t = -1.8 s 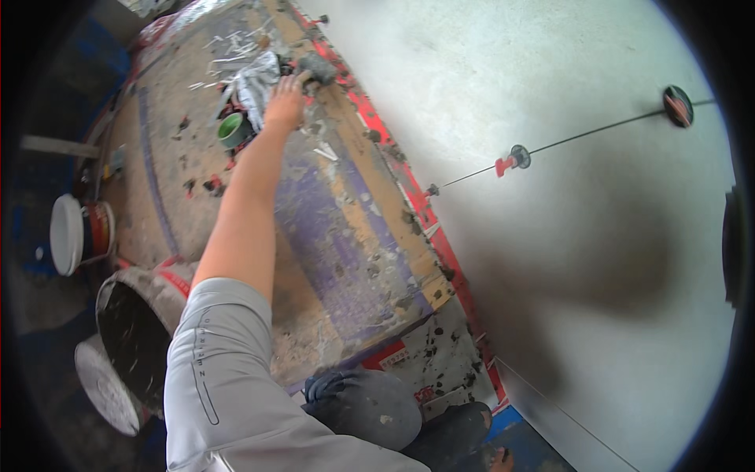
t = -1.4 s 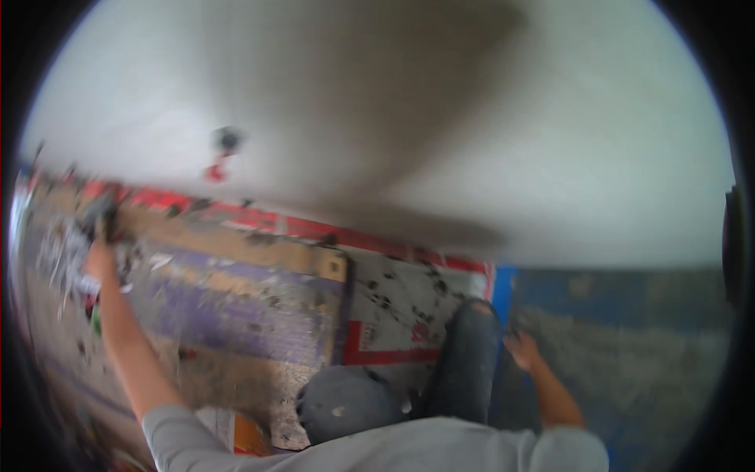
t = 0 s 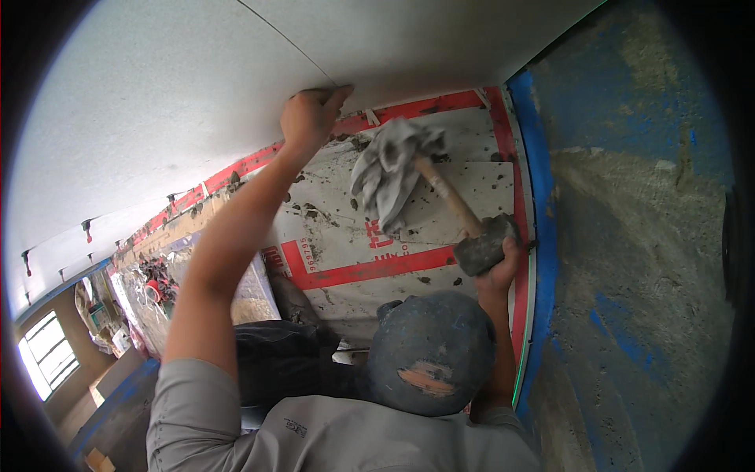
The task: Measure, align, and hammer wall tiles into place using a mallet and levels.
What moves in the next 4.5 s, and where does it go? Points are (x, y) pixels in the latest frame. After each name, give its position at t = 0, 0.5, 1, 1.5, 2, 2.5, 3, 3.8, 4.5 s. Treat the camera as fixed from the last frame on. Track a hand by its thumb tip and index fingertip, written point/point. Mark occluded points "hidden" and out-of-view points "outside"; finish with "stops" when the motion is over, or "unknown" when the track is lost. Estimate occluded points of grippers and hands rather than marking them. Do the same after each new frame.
rubber mallet with wooden handle: (470, 222) (515, 215) (470, 172) (449, 199) (480, 165) (535, 163) (576, 180) hidden hidden
gray cloth rag: (389, 168) (409, 163) (382, 191) stops
left hand: (352, 96)/(339, 105) (400, 152)/(390, 120) (355, 88)/(341, 100) (345, 81)/(333, 98) (343, 75)/(333, 89) unknown
right hand: (502, 242)/(500, 218) (559, 240)/(541, 220) (512, 196)/(495, 185) (488, 200)/(471, 194) (519, 194)/(533, 182) (594, 185)/(575, 175) (636, 236)/(635, 197) unknown

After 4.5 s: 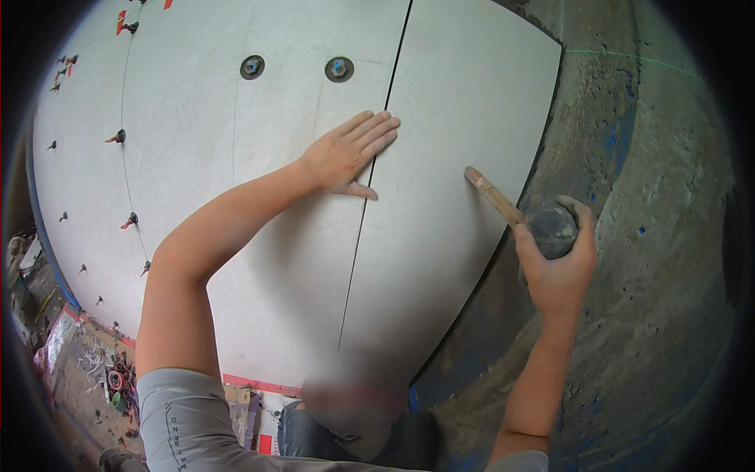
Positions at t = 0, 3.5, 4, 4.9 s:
rubber mallet with wooden handle: (524, 219) (390, 421) (437, 403) (479, 305)
left hand: (378, 197)/(393, 130) (336, 280)/(357, 253) (361, 279)/(369, 221) (372, 205)/(392, 136)
right hand: (530, 234)/(562, 203) (411, 427)/(402, 427) (451, 415)/(455, 409) (469, 325)/(509, 301)

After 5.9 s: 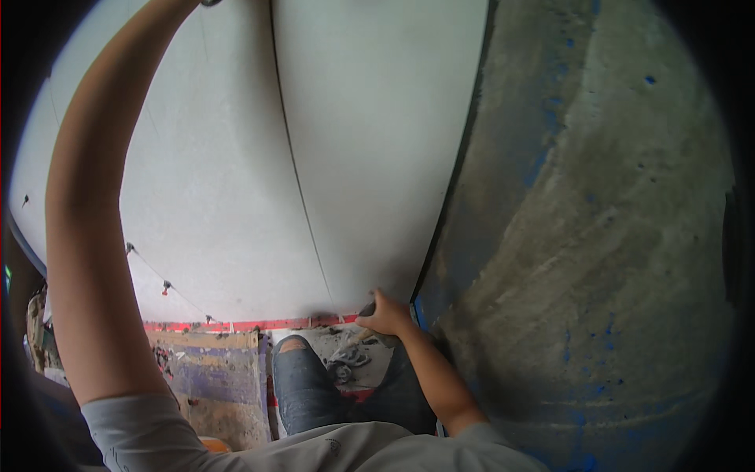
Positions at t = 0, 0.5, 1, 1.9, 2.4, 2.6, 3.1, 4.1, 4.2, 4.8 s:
rubber mallet with wooden handle: (366, 314) (371, 386) (382, 386) stops
left hand: outside (270, 375)/(251, 332) outside unknown
right hand: (359, 323)/(373, 295) (354, 381)/(359, 360) (316, 447)/(335, 430) (79, 331)/(90, 333) unknown

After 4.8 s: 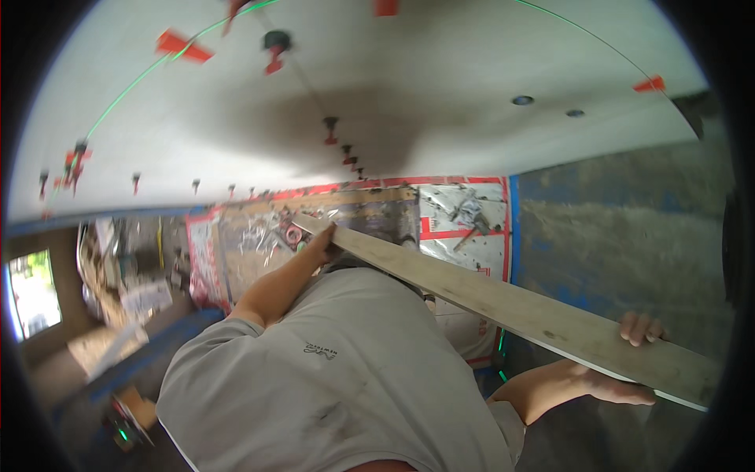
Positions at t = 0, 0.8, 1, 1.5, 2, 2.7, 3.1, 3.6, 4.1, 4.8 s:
long metal straightedge level: (472, 291) (392, 222) (360, 198) (318, 145) (300, 137) (260, 151) (310, 146) (309, 139) (302, 146) (300, 105)
left hand: (332, 222)/(343, 228) (152, 226)/(161, 221) (134, 222)/(143, 218) (156, 178)/(163, 171) (157, 175)/(163, 168) (155, 175)/(161, 171) (166, 171)/(176, 165) (160, 175)/(167, 169) (131, 196)/(136, 187) (112, 177)/(121, 168)
right hand: (644, 417)/(665, 332) (430, 225)/(448, 192) (419, 189)/(421, 182) (414, 134)/(410, 132) (414, 112)/(413, 113) (413, 109)/(405, 105) (402, 136)/(419, 116) (406, 109)/(403, 111) (414, 113)/(414, 111) (414, 71)/(415, 77)

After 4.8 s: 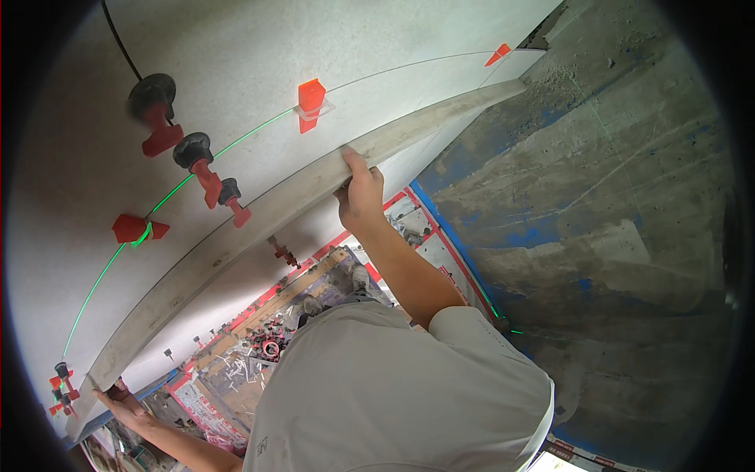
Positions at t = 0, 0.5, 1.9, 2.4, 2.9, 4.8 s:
rubber mallet with wooden handle: (418, 246) (418, 246) (418, 246) (418, 246) (418, 246) (435, 207)
long metal straightedge level: (242, 230) (259, 286) (168, 416) (165, 386) (164, 356) (329, 312)
left hand: (97, 391)/(98, 376) (114, 417)/(109, 401) unknown
right hand: (348, 152)/(343, 155) (362, 202)/(353, 201) (451, 267)/(452, 272) (468, 291)/(469, 295) (483, 290)/(484, 294) (437, 212)/(436, 211)

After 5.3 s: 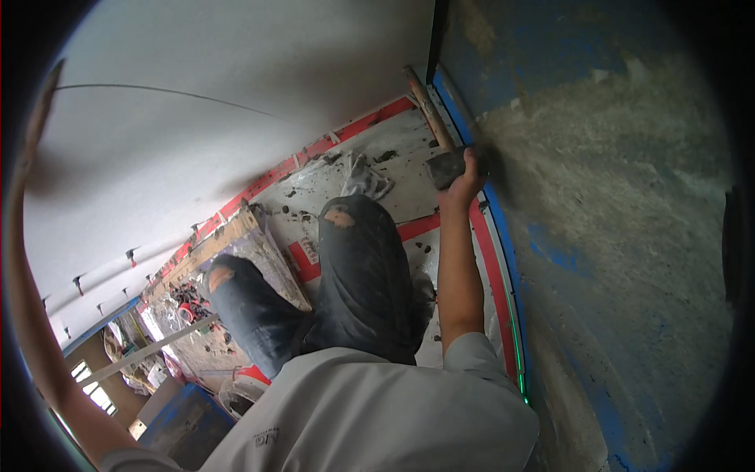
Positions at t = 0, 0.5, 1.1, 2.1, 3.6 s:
rubber mallet with wooden handle: (445, 142) (427, 142) (396, 120) hidden hidden
right hand: (481, 162)/(485, 158) (447, 169)/(491, 155) (392, 164)/(484, 118) unknown

